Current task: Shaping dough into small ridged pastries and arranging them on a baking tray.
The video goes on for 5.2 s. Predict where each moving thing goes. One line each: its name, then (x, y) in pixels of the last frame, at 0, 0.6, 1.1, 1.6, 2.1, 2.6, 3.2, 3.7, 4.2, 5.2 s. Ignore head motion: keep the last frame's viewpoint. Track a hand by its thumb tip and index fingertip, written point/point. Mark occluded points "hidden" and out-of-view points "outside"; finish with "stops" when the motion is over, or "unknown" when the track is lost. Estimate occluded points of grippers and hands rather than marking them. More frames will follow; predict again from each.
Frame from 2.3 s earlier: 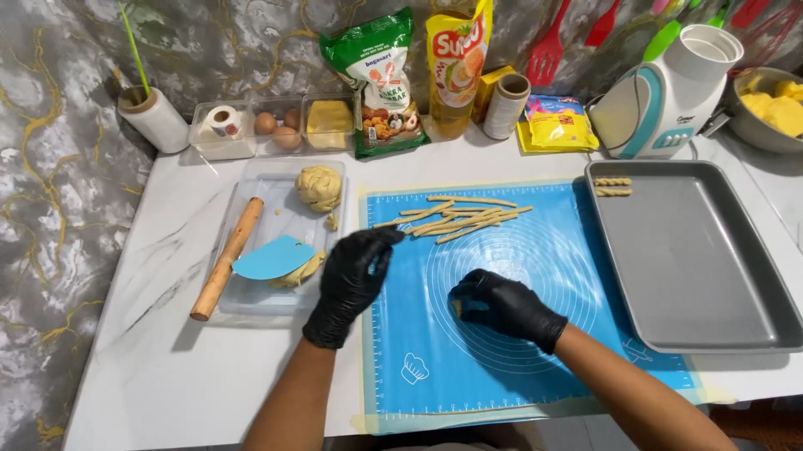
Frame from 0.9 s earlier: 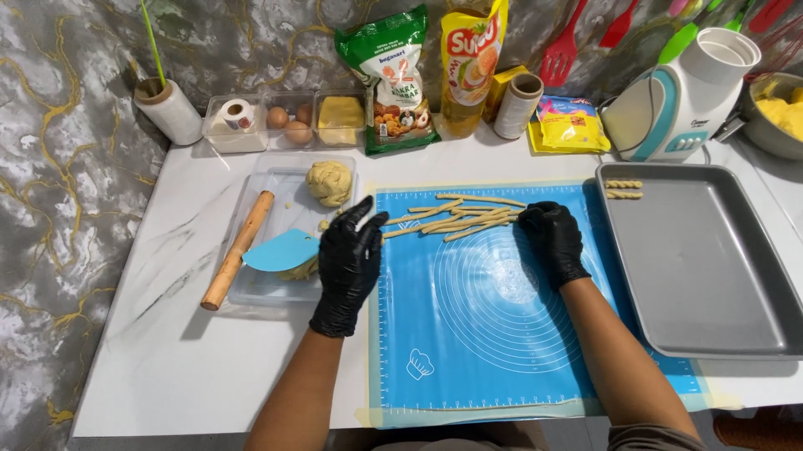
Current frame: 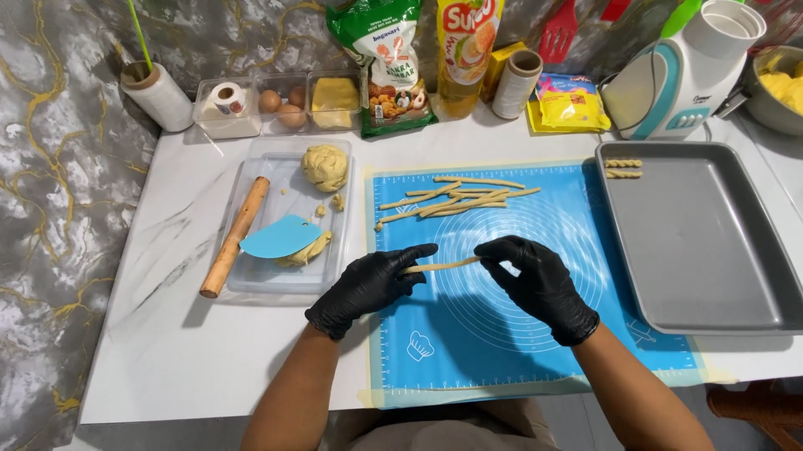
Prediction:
thin dough strip: (443, 266) (460, 289) (457, 284) (454, 280) (457, 283) (458, 276) (458, 276) (458, 277) (455, 284) (466, 280)
left hand: (416, 279)/(435, 246) (474, 336)/(462, 283) (469, 279)/(452, 227) (479, 318)/(462, 257) (473, 347)/(467, 281) (505, 299)/(504, 253) (493, 299)/(496, 256) (464, 283)/(453, 234) (466, 314)/(454, 257) (457, 353)/(450, 290)
right hand: (481, 262)/(473, 250) (461, 304)/(454, 269) (444, 251)/(439, 219) (447, 291)/(449, 250) (454, 308)/(455, 259) (477, 266)/(475, 229) (480, 260)/(482, 223) (449, 257)/(455, 221) (453, 268)/(455, 231) (483, 286)/(478, 245)

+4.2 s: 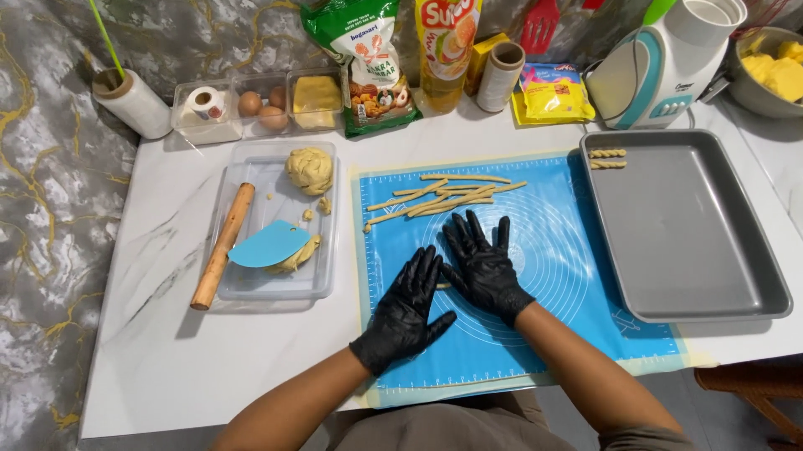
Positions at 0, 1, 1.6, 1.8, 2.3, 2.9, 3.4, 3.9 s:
thin dough strip: (443, 286) (452, 283) (450, 282) (447, 285) (446, 278) stops
left hand: (455, 312)/(441, 257) (446, 353)/(438, 293) (459, 331)/(455, 273) (456, 358)/(456, 296) (447, 335)/(433, 279) (458, 317)/(458, 265) (461, 323)/(455, 266) (450, 312)/(438, 257)
right hand: (442, 267)/(442, 229) (471, 283)/(465, 244) (449, 291)/(442, 252) (457, 315)/(451, 272) (456, 300)/(448, 258) (453, 300)/(450, 252) (451, 309)/(451, 254) (456, 305)/(456, 251)

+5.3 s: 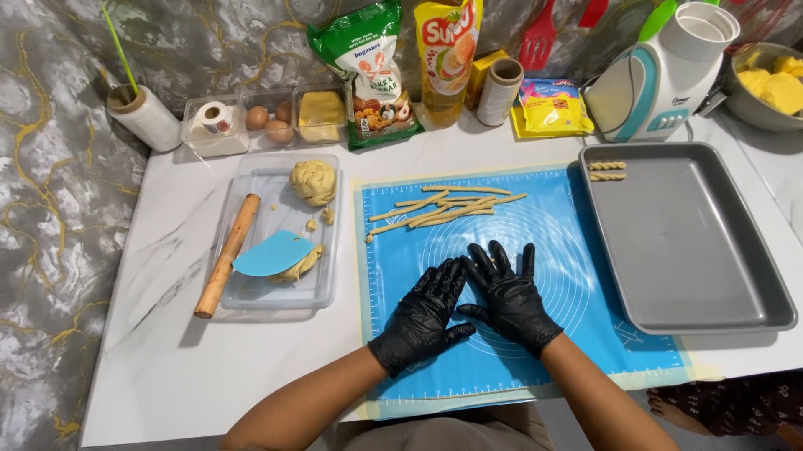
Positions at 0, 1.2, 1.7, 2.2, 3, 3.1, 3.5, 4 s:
thin dough strip: hidden (452, 282) (451, 298) (449, 293) (451, 296) (452, 296) (452, 287) (450, 282)
left hand: (476, 327)/(467, 269) (419, 304)/(414, 301) (448, 360)/(453, 328) (469, 412)/(491, 347) (452, 266)/(467, 233) (452, 273)/(466, 240) (429, 283)/(438, 248) (424, 250)/(433, 244)
right hand: (458, 313)/(462, 257) (495, 249)/(485, 251) (462, 241)/(449, 228) (421, 243)/(420, 200) (452, 378)/(426, 339) (459, 382)/(433, 342) (490, 366)/(463, 331) (522, 326)/(519, 267)

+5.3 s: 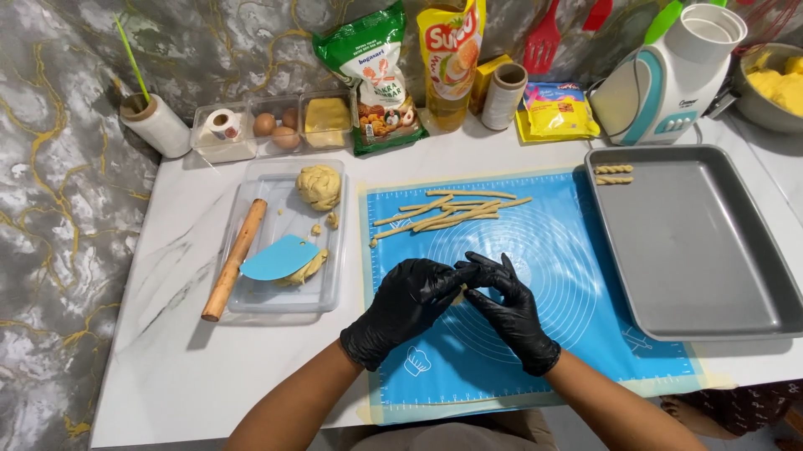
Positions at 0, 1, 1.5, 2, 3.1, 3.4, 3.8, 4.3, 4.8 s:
thin dough strip: (462, 292) (435, 277) (434, 266) (440, 272) (437, 270) (445, 268) (441, 279) stops
left hand: (455, 289)/(453, 278) (430, 267)/(435, 254) (420, 258)/(418, 249) (424, 264)/(416, 269) (425, 263)/(408, 280) (429, 278)/(418, 280) (435, 293)/(425, 290) stops
right hand: (463, 289)/(463, 285) (449, 263)/(430, 284) (449, 276)/(445, 256) (445, 275)/(444, 254) (450, 268)/(444, 256) (456, 266)/(446, 254) (455, 263)/(442, 257) (460, 265)/(444, 261) (464, 260)/(447, 255)

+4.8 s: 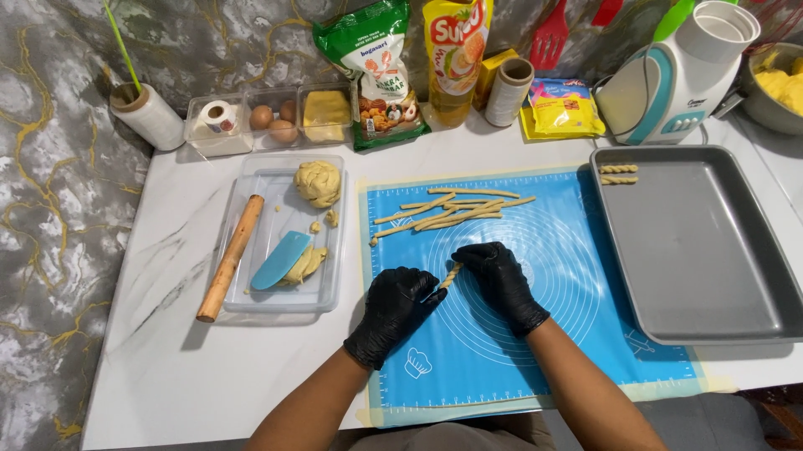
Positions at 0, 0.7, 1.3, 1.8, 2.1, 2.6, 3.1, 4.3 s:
blue plastic dough scraper: (280, 261) (284, 242) (292, 250) (396, 261) (459, 290) (460, 291) (460, 269) (470, 256)
thin dough strip: (449, 278) (447, 284) (447, 284) (447, 284) (447, 284) (447, 284) (440, 294) (446, 286)
left hand: (440, 295)/(429, 295) (306, 219)/(300, 210) (301, 269)/(297, 241) (368, 252)/(385, 240) (436, 281)/(453, 264) (424, 275)/(437, 264) (435, 294)/(422, 278) (438, 298)/(422, 300)
right hand: (468, 261)/(450, 255) (480, 259)/(462, 250) (480, 266)/(462, 254) (452, 283)/(450, 252) (450, 295)/(447, 282) (462, 296)/(445, 272) (466, 281)/(462, 245) (476, 262)/(483, 231)

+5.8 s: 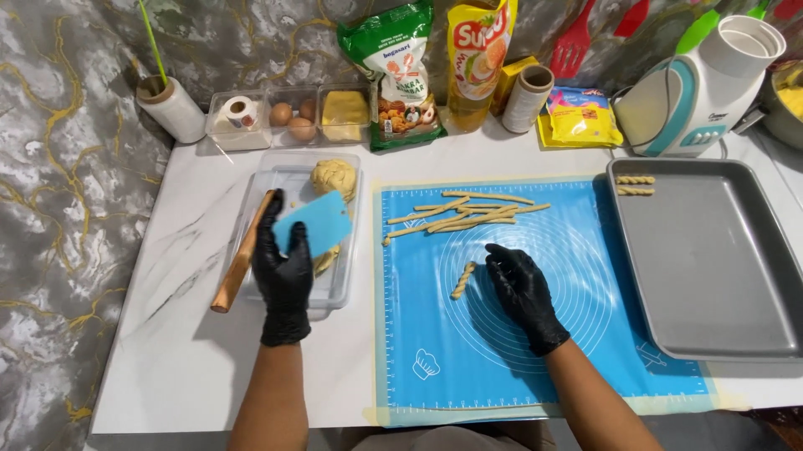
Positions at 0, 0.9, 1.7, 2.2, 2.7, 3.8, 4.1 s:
blue plastic dough scraper: (312, 227) (294, 239) (278, 242) stops
thin dough strip: (463, 281) (477, 276) (637, 193) (636, 200) stops
thin dough strip: hidden hidden (474, 214) (474, 214) (474, 214) (454, 254) (462, 284)
left hand: (305, 216)/(282, 194) (290, 227)/(287, 199) (363, 239)/(389, 233) (372, 239)/(387, 224) (408, 257)/(412, 227) (447, 291)/(426, 238) (437, 304)/(442, 290)
right hand: (489, 262)/(485, 244) (479, 266)/(474, 248) (658, 183)/(659, 183) (653, 190)/(661, 186) (584, 192)/(583, 182) (450, 255)/(445, 247) (468, 286)/(459, 275)

